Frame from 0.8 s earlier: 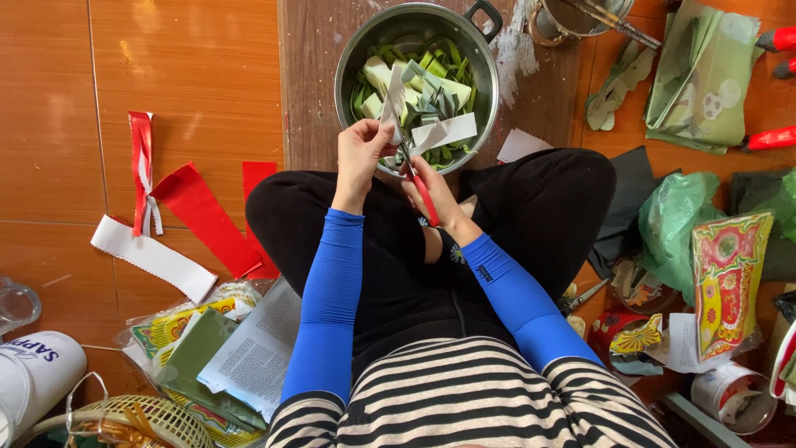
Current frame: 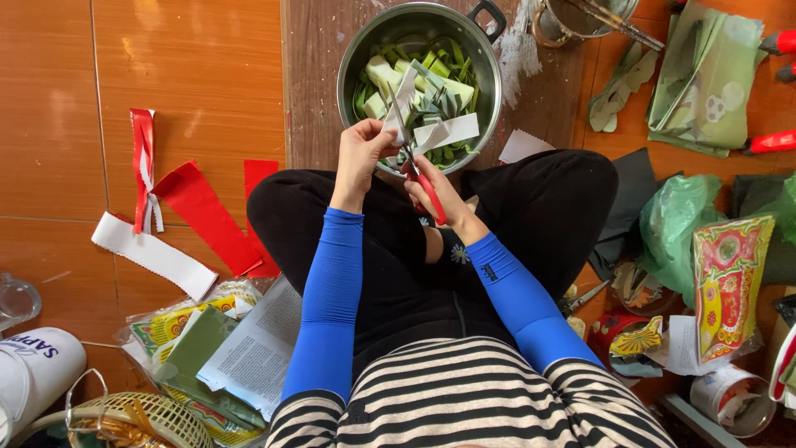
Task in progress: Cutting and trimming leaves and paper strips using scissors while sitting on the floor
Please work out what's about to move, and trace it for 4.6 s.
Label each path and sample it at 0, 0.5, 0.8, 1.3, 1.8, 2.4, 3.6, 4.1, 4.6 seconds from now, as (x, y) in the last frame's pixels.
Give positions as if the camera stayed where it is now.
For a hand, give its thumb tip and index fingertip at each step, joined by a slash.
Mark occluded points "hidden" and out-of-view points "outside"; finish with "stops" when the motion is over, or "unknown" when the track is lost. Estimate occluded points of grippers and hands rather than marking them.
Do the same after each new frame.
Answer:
white paper strip: (399, 105) (392, 95) (383, 91) (393, 97) (394, 94) (401, 97) (372, 85) (370, 88) (386, 93)
left hand: (396, 130)/(393, 132) (391, 123)/(389, 126) (386, 119)/(385, 123) (394, 124)/(393, 128) (392, 126)/(390, 129) (397, 132)/(394, 132) (385, 117)/(384, 119) (383, 119)/(381, 123) (394, 127)/(392, 131)

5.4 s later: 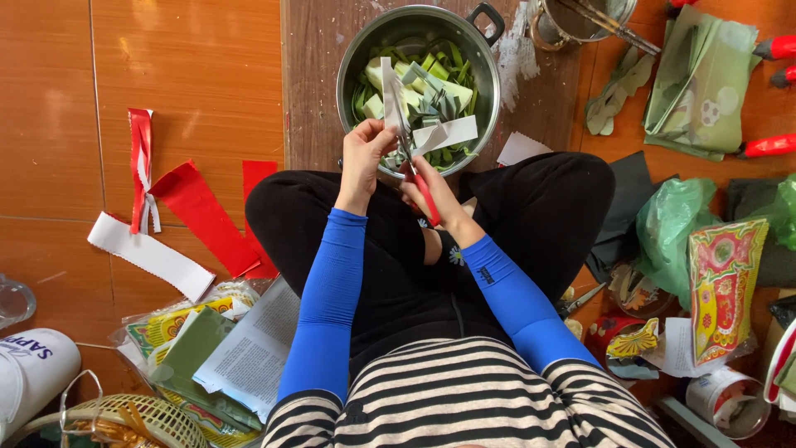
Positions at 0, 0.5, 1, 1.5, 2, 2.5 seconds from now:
right hand: (403, 186)/(399, 175) (407, 185)/(400, 175) (420, 188)/(414, 174) (410, 184)/(407, 166) stops

